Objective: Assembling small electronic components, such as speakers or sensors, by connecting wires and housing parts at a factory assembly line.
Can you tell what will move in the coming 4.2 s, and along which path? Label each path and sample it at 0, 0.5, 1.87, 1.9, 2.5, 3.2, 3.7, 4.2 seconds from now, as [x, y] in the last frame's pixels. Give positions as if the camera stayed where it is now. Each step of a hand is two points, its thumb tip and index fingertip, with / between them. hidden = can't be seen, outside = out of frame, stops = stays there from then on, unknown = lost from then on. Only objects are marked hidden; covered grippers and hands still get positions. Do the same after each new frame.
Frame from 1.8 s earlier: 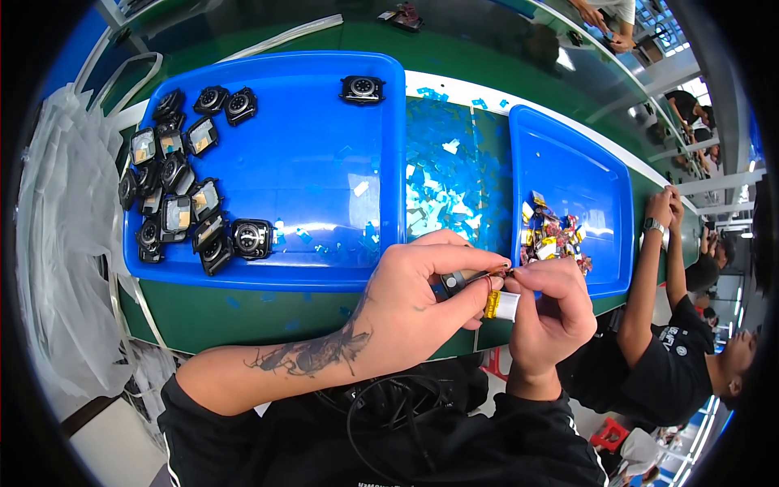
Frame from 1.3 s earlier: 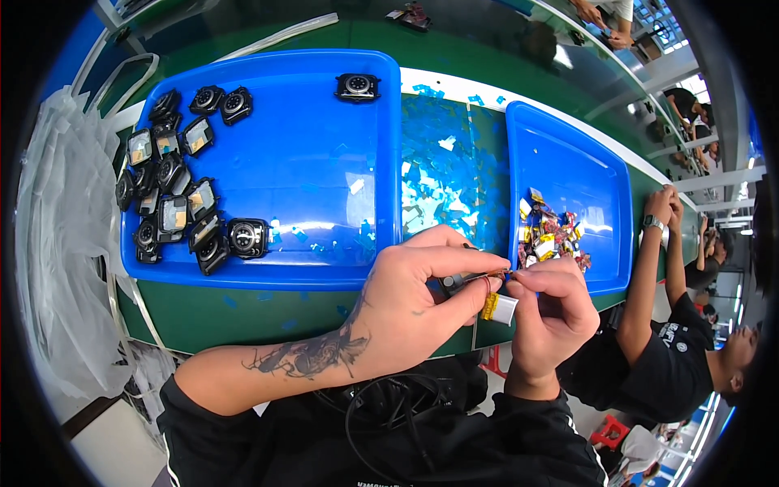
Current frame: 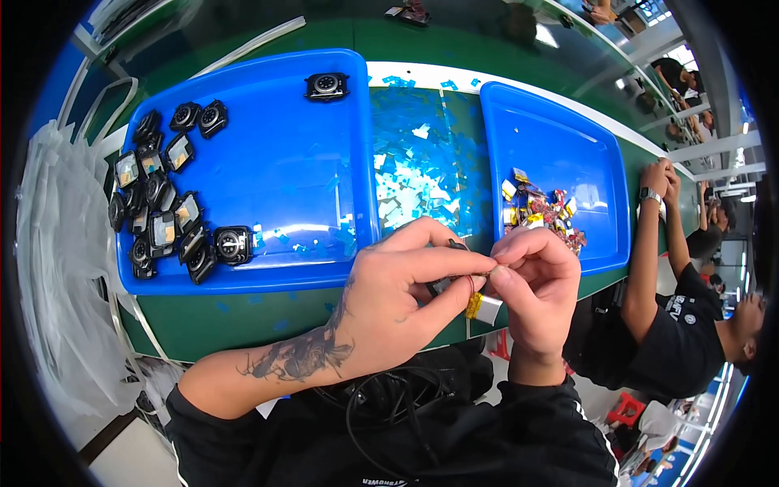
black watch case with wired battery and board: [460, 275] [460, 256] outside outside outside stops
black smartwatch case: [326, 86] [326, 86] [326, 86] [326, 86] [322, 96] [355, 141] [364, 153] [424, 204]
red circuit board with wired battery: hidden hidden hidden hidden hidden hidden [548, 209] [504, 250]
left hand: [456, 284]/[486, 263] [460, 280]/[463, 181] unknown
right hand: [494, 276]/[502, 247] [489, 262]/[500, 232] [406, 18]/[413, 10] [398, 16]/[406, 8] [324, 111]/[331, 91] [561, 199]/[571, 197] [576, 214]/[569, 199] [479, 247]/[480, 221]

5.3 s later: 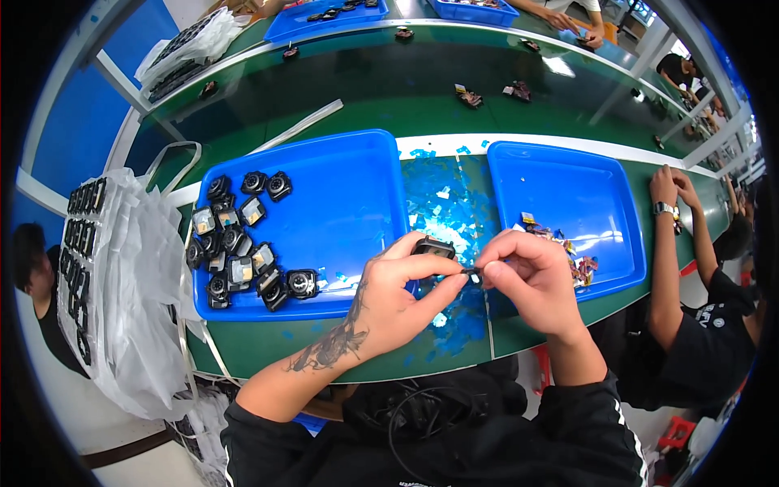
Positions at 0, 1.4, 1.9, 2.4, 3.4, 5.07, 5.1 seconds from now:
black smartwatch case: [435, 250] [458, 284] [457, 279] [464, 289] [407, 251] [461, 242] [453, 239]
red circuit board with wired battery: [477, 275] [464, 318] [459, 318] [470, 319] [459, 297] [463, 278] [458, 273]
left hand: [457, 283]/[458, 271] [465, 316]/[470, 318] [461, 304]/[470, 309] [462, 318]/[471, 319] [437, 258]/[432, 201] [436, 254]/[444, 214] [435, 250]/[441, 209]
right hand: [488, 266]/[482, 265] [490, 304]/[488, 299] [491, 293]/[492, 282] [486, 296]/[493, 288] [468, 267]/[463, 244] [458, 252]/[484, 238] [458, 253]/[482, 233]

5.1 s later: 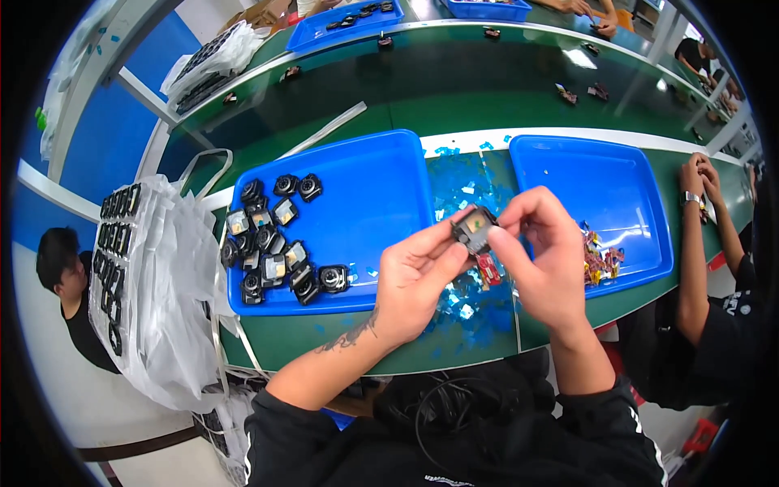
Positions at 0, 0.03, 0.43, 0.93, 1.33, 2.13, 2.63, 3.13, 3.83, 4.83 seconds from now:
black smartwatch case: [476, 229] [470, 226] [468, 223] [476, 260] [481, 241] [473, 231] [445, 223] [471, 110] [492, 110] [492, 110]
red circuit board with wired battery: [487, 269] [483, 265] [480, 260] [477, 263] [478, 252] [468, 225] [436, 225] [463, 106] [487, 105] [487, 105]
black smartwatch case: [309, 187] [309, 187] [309, 187] [309, 187] [309, 187] [309, 187] [309, 187] [317, 184] [429, 209] [445, 235]
left hand: [462, 247]/[469, 208] [460, 243]/[466, 204] [461, 258]/[483, 233] [480, 282]/[486, 270] [477, 267]/[488, 235] [478, 247]/[469, 196] [457, 238]/[439, 191] [340, 200]/[325, 175] [424, 210]/[425, 171] [441, 234]/[440, 204]
right hand: [483, 245]/[507, 231] [483, 246]/[505, 226] [498, 261]/[502, 248] [504, 273]/[507, 258] [492, 259]/[511, 235] [494, 244]/[500, 208] [467, 234]/[474, 188] [472, 112]/[480, 97] [495, 250]/[492, 224] [598, 219]/[599, 212]

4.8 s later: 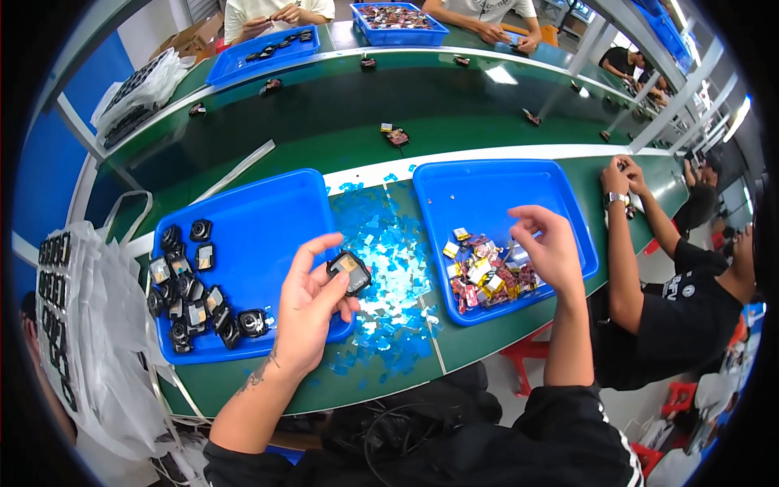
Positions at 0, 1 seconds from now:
black smartwatch case: [349, 273] [339, 256]
left hand: [344, 273]/[343, 243] [347, 256]/[362, 235]
right hand: [509, 235]/[510, 228] [427, 383]/[421, 373]

